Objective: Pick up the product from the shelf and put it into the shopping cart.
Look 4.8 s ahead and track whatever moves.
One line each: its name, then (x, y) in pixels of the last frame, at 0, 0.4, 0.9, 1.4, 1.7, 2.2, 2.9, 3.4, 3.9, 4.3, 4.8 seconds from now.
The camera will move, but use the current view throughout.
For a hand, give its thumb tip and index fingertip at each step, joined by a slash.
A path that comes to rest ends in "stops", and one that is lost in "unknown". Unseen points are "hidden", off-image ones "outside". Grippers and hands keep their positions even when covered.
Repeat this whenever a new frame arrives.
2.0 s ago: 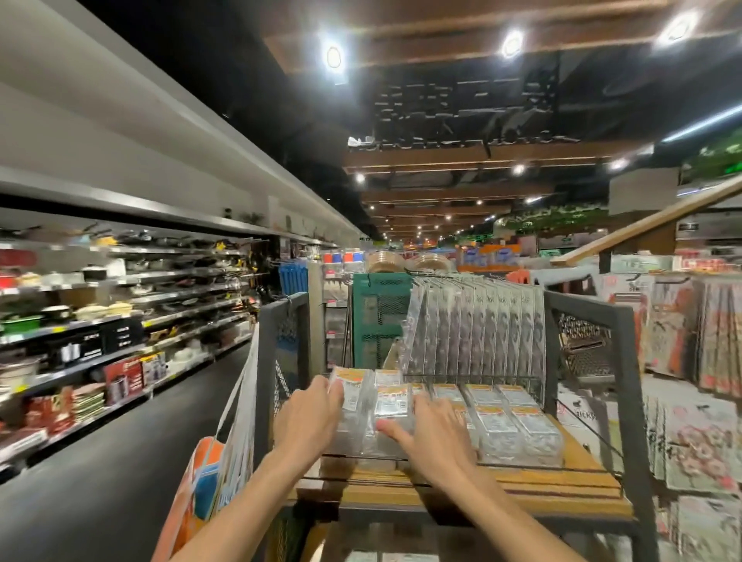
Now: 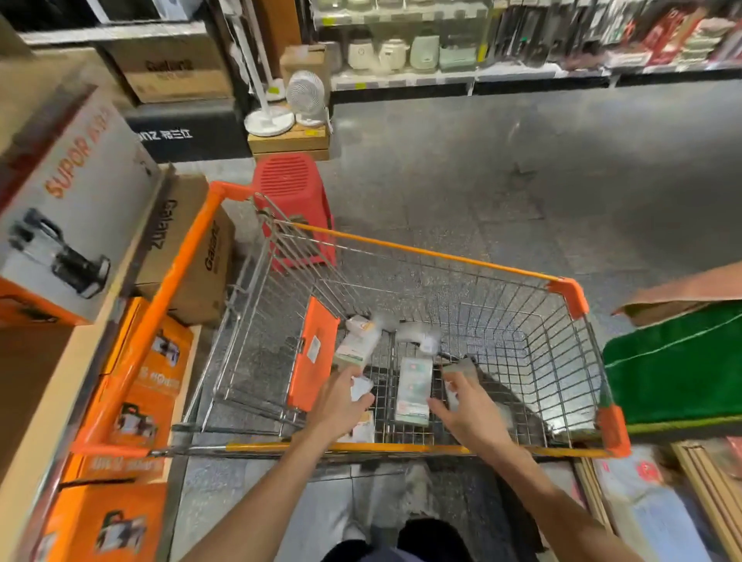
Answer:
flat clear pack with green label: (414, 390) (414, 390) (414, 390) (412, 390) (411, 381) (421, 337) outside hidden hidden hidden hidden
flat clear pack with green label: (460, 377) (460, 377) (459, 390) (446, 394) (447, 384) (476, 350) outside hidden hidden hidden hidden
left hand: (371, 393)/(364, 371) (391, 387)/(378, 381) (408, 400)/(390, 393) (408, 415)/(391, 405) (410, 397)/(397, 392) (411, 350)/(401, 340) outside unknown
right hand: (428, 398)/(440, 375) (446, 385)/(454, 381) (459, 389)/(470, 381) (443, 392)/(461, 386) (450, 374)/(460, 376) (490, 334)/(489, 344) outside unknown

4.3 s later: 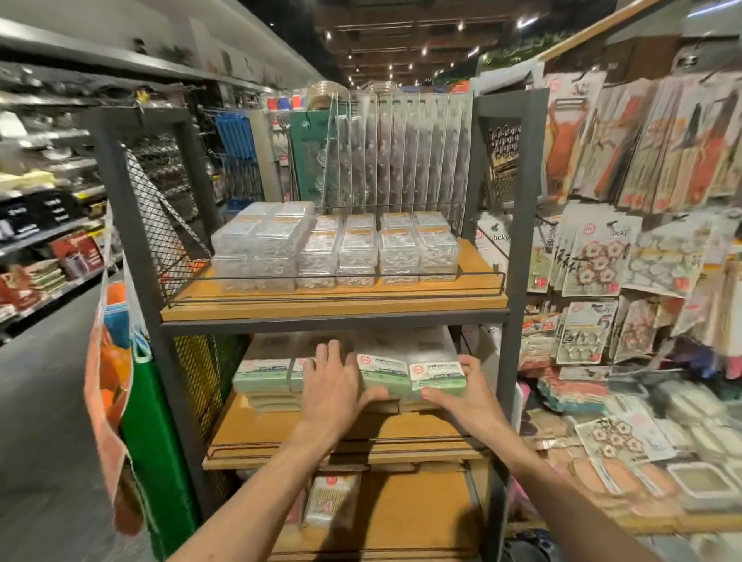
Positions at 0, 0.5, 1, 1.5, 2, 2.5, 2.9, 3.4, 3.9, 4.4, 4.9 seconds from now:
flat clear pack with green label: (384, 365) (379, 359) (362, 381) stops
flat clear pack with green label: (435, 364) (427, 355) (420, 391) stops
clear plastic box with orange label: outside outside outside outside outside outside outside outside outside outside (141, 434)
left hand: (391, 386)/(348, 356) (381, 374)/(343, 354) (243, 474)/(227, 445) outside outside outside outside outside outside outside outside
right hand: (421, 397)/(450, 361) (410, 374)/(449, 345) (271, 476)/(290, 426) outside outside outside outside outside outside outside (45, 513)/(98, 469)

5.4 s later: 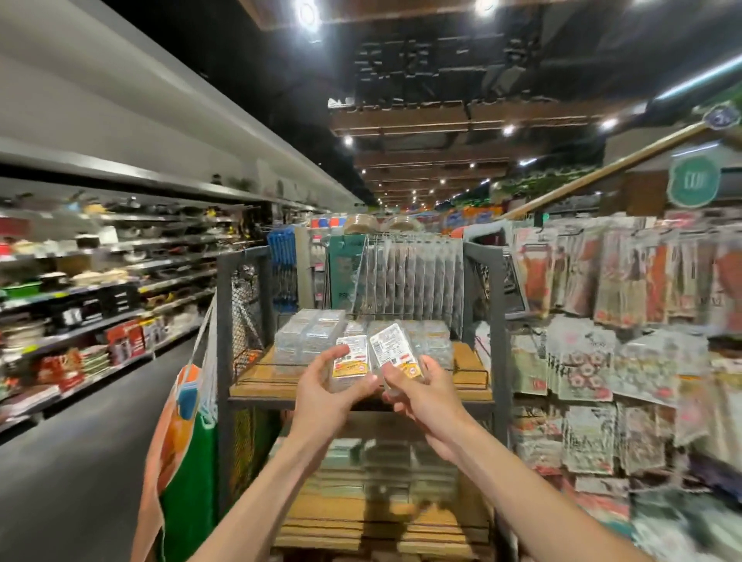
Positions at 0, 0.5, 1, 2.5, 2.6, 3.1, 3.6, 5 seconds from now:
clear plastic box with orange label: (351, 358) (340, 265) (356, 303) hidden hidden hidden hidden hidden
clear plastic box with orange label: (395, 353) (399, 297) (394, 317) hidden hidden hidden hidden hidden
left hand: (383, 378)/(354, 344) (347, 286)/(328, 248) (355, 297)/(356, 287) outside outside outside outside outside
right hand: (382, 365)/(403, 350) (402, 289)/(420, 286) (392, 297)/(394, 299) outside outside outside outside outside

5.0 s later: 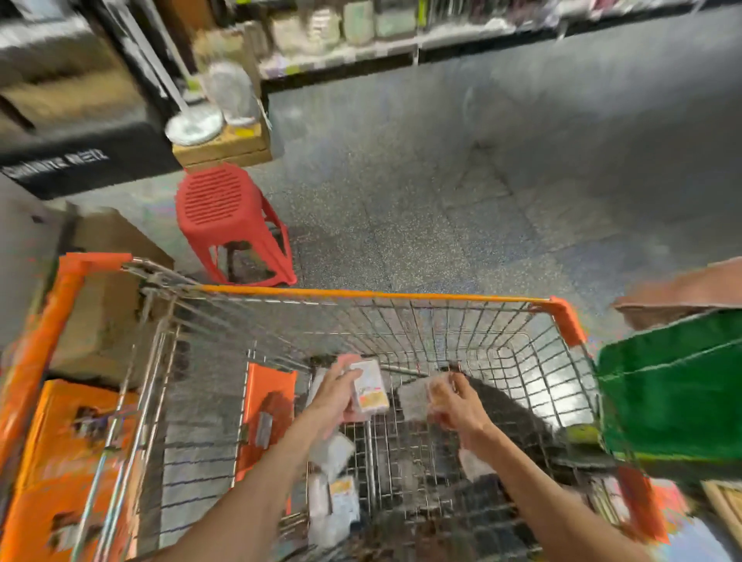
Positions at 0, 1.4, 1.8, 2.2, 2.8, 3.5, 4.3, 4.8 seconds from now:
clear plastic box with orange label: (343, 497) (343, 497) (343, 497) (343, 497) (343, 497) (343, 497) (337, 482) (341, 485)

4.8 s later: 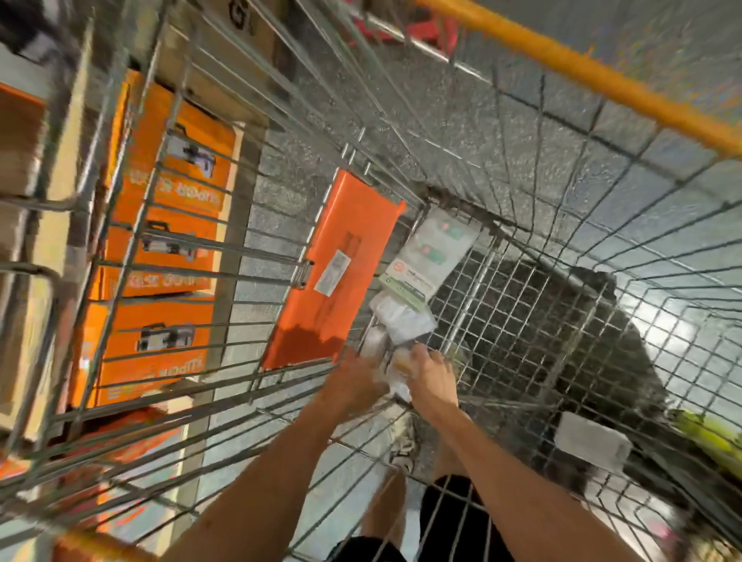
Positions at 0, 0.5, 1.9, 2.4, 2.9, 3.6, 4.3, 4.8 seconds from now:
clear plastic box with orange label: (401, 371) (495, 383) hidden hidden hidden hidden hidden hidden
left hand: (385, 374)/(373, 365) (443, 337)/(423, 343) unknown
right hand: (418, 371)/(414, 353) (515, 380)/(524, 338) unknown

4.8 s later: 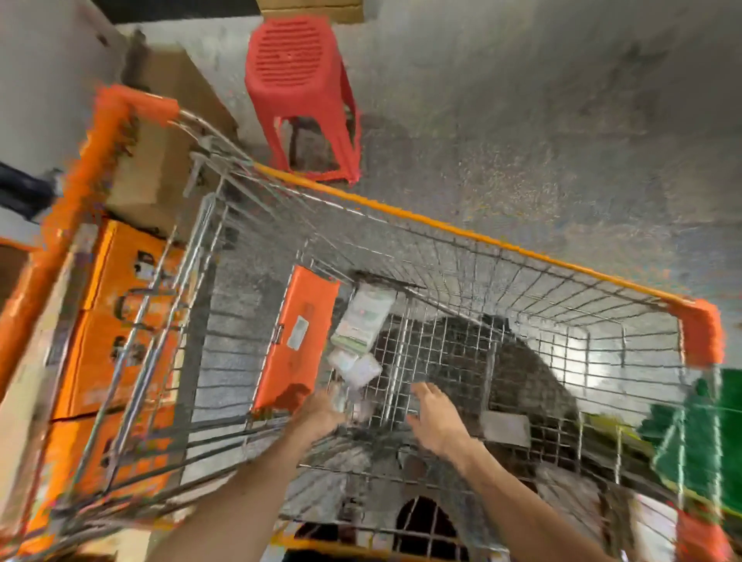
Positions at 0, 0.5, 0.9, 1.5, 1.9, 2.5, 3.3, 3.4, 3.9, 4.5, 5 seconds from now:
clear plastic box with orange label: (339, 396) (347, 386) (353, 377) (364, 364) (439, 353) hidden hidden hidden hidden hidden hidden
clear plastic box with orange label: (363, 371) (359, 377) (357, 381) (411, 364) (500, 399) hidden hidden hidden hidden hidden hidden
left hand: (349, 418)/(341, 400) (330, 410)/(328, 413) (333, 415)/(330, 388) (367, 376)/(367, 355) (444, 383)/(445, 353) unknown
right hand: (409, 414)/(411, 383) (375, 383)/(358, 358) (367, 405)/(363, 373) (412, 357)/(422, 371) (531, 383)/(499, 374) unknown

